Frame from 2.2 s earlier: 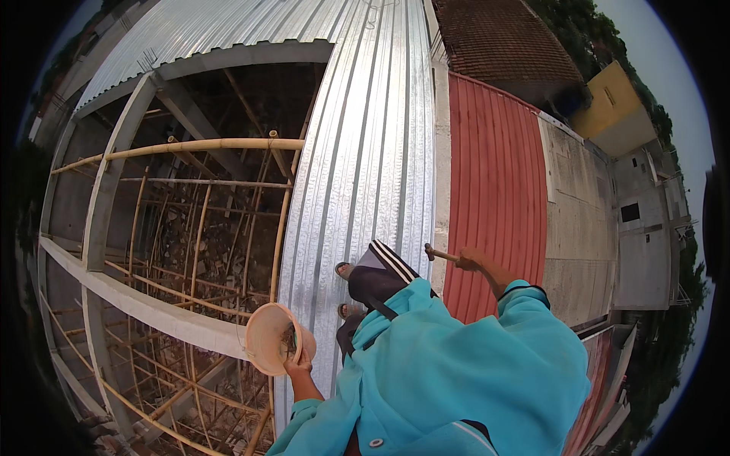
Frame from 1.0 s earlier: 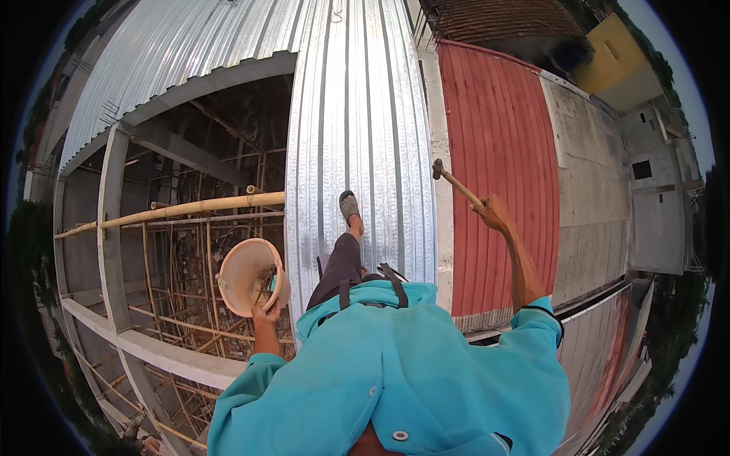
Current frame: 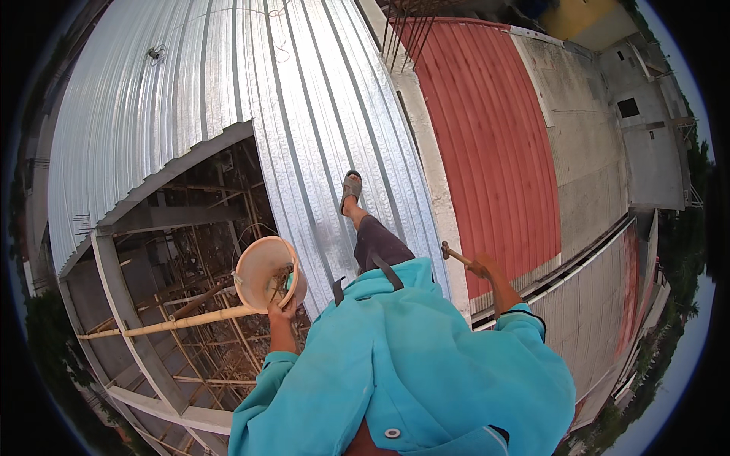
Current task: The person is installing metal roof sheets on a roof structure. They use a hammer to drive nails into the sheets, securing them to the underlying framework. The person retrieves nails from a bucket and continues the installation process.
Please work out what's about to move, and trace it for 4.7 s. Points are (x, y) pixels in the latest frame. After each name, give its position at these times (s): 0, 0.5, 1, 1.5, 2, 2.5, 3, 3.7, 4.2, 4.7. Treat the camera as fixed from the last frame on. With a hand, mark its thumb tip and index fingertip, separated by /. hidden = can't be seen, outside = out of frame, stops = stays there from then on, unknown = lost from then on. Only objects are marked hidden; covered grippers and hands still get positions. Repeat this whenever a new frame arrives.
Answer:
orange plastic bucket: (269, 276) (242, 165) (252, 66) (285, 19) (279, 8) (267, 11) (323, 14) (327, 38) (330, 29) (330, 29)
small wooden-handled hammer: (459, 256) (433, 128) (435, 128) (404, 76) (402, 54) (355, 77) (371, 82) (342, 115) (344, 99) (347, 83)
left hand: (276, 298)/(282, 294) (241, 186)/(248, 184) (242, 74)/(248, 78) (277, 26)/(282, 29) (267, 14)/(272, 17) (255, 13)/(258, 18) (301, 14)/(304, 18) (313, 25)/(311, 28) (340, 26)/(342, 26) (334, 44)/(335, 45)
right hand: (465, 266)/(475, 270) (439, 142)/(449, 151) (430, 134)/(434, 145) (403, 81)/(410, 90) (399, 56)/(406, 66) (350, 79)/(352, 88) (359, 84)/(357, 91) (332, 112)/(330, 120) (367, 70)/(367, 74) (367, 70)/(367, 74)

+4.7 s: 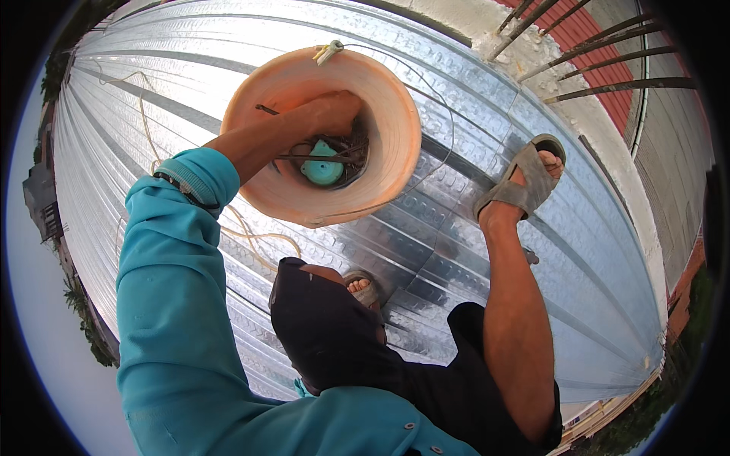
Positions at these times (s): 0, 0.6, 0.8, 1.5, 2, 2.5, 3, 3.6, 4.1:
small wooden-handled hammer: (532, 258) (529, 261) (529, 262) (527, 265) (515, 266) (511, 275) (521, 268) (524, 267) (517, 273)
left hand: (343, 125)/(345, 120) (338, 114)/(335, 121) (328, 111)/(327, 119) (313, 107)/(314, 93) (378, 111)/(376, 102) (394, 120)/(387, 106) (337, 98)/(340, 91) (342, 94)/(344, 89) (444, 112)/(440, 98)
right hand: (532, 162)/(531, 166) (529, 160)/(528, 163) (535, 155)/(534, 160) (507, 243)/(508, 246) (499, 291)/(497, 303) (492, 299)/(500, 303) (505, 296)/(515, 297) (509, 294)/(518, 293) (504, 292)/(515, 291)

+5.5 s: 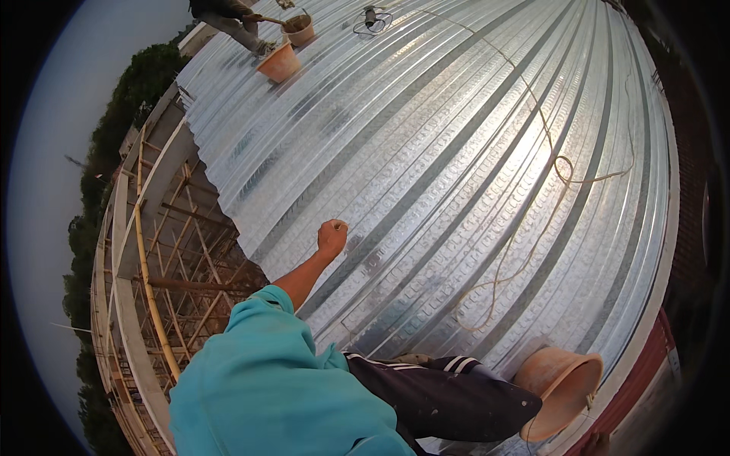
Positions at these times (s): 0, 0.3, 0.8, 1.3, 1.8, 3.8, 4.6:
left hand: (345, 228)/(345, 228) (325, 189)/(325, 189) (288, 128)/(285, 129) (289, 102)/(286, 105) (295, 47)/(286, 49) unknown
right hand: (592, 435)/(599, 431) (605, 418)/(605, 421) (597, 450)/outside outside (598, 449)/(598, 455) outside outside

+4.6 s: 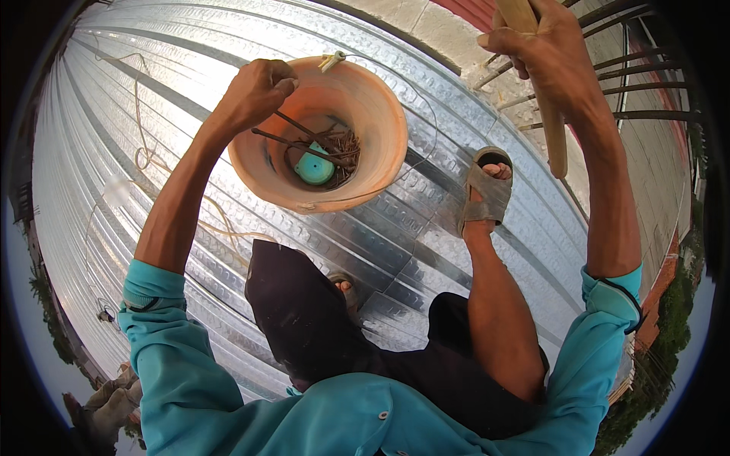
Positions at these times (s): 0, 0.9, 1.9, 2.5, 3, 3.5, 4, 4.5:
wooden-handled hatchet: (538, 68) (533, 163) (546, 198) (550, 299) (543, 351) (543, 356) (544, 360) (544, 365)
left hand: (297, 86)/(294, 89) (329, 132)/(323, 131) (465, 175)/(461, 175) (463, 159)/(463, 151) (439, 190)/(436, 186) (447, 197)/(450, 196) stops
right hand: (479, 28)/(485, 6) (520, 177)/(524, 158) (532, 199)/(544, 194) (538, 303)/(549, 300) (527, 361)/(522, 367) unknown

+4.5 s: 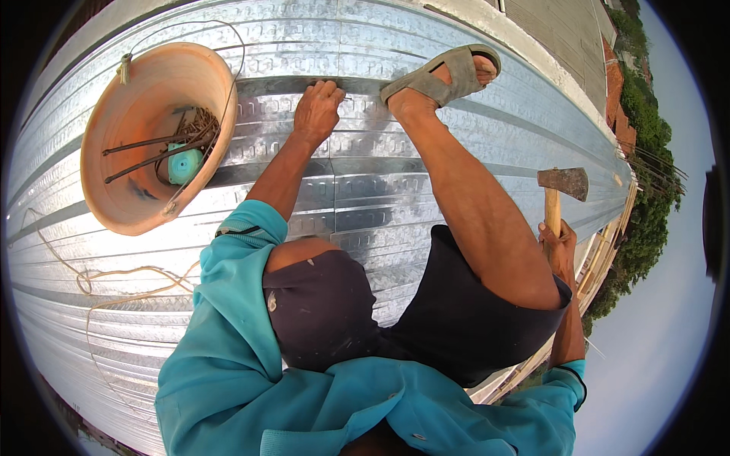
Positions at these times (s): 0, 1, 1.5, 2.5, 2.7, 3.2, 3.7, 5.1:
wooden-handled hatchet: (554, 205) (620, 139) (375, 135) (386, 115) (359, 128) (375, 123) (399, 116) (394, 118)
metal nail: hidden (327, 96) (333, 94) (329, 96) (332, 102) (330, 97) (348, 110) (182, 95)
left hand: (331, 99)/(340, 96) (331, 92)/(331, 91) (334, 94)/(336, 92) (329, 96)/(333, 93) (332, 96)/(337, 91) (331, 95)/(334, 93) (344, 116)/(344, 106) (162, 77)/(170, 74)
right hand: (541, 223)/(540, 228) (622, 141)/(598, 125) (361, 152)/(374, 141) (358, 134)/(376, 138) (355, 138)/(374, 143) (359, 140)/(372, 146) (378, 121)/(381, 134) (378, 129)/(379, 142)

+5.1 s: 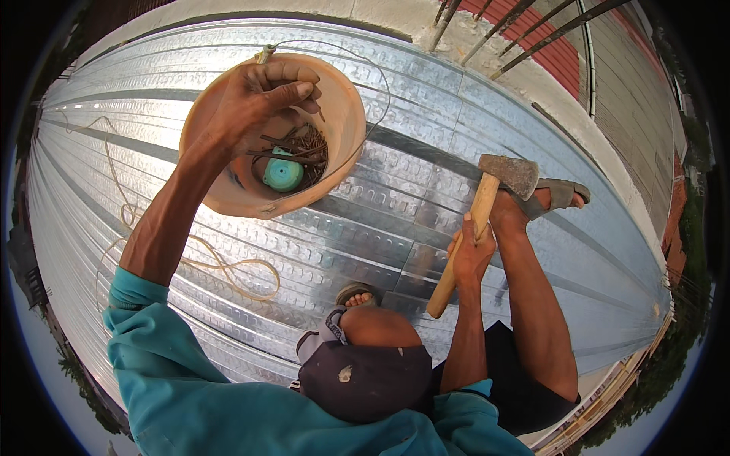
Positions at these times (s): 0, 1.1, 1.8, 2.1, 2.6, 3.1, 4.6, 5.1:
wooden-handled hatchet: (484, 209) (461, 219) (480, 201) (459, 210) (449, 207) (444, 207) (508, 202) (682, 245)
metal nail: (321, 114) (445, 173) (441, 175) (441, 175) (443, 179) (443, 179) (447, 183) (447, 183)
left hand: (309, 89)/(315, 89) (438, 165)/(437, 160) (434, 168)/(437, 166) (433, 167)/(437, 164) (433, 166)/(438, 163) (429, 172)/(434, 168) (434, 244)/(429, 216) (454, 265)/(446, 237)
right hand: (468, 214)/(464, 225) (449, 227)/(453, 233) (453, 212)/(462, 220) (440, 217)/(453, 226) (438, 213)/(451, 223) (434, 221)/(446, 231) (486, 206)/(491, 216) unknown

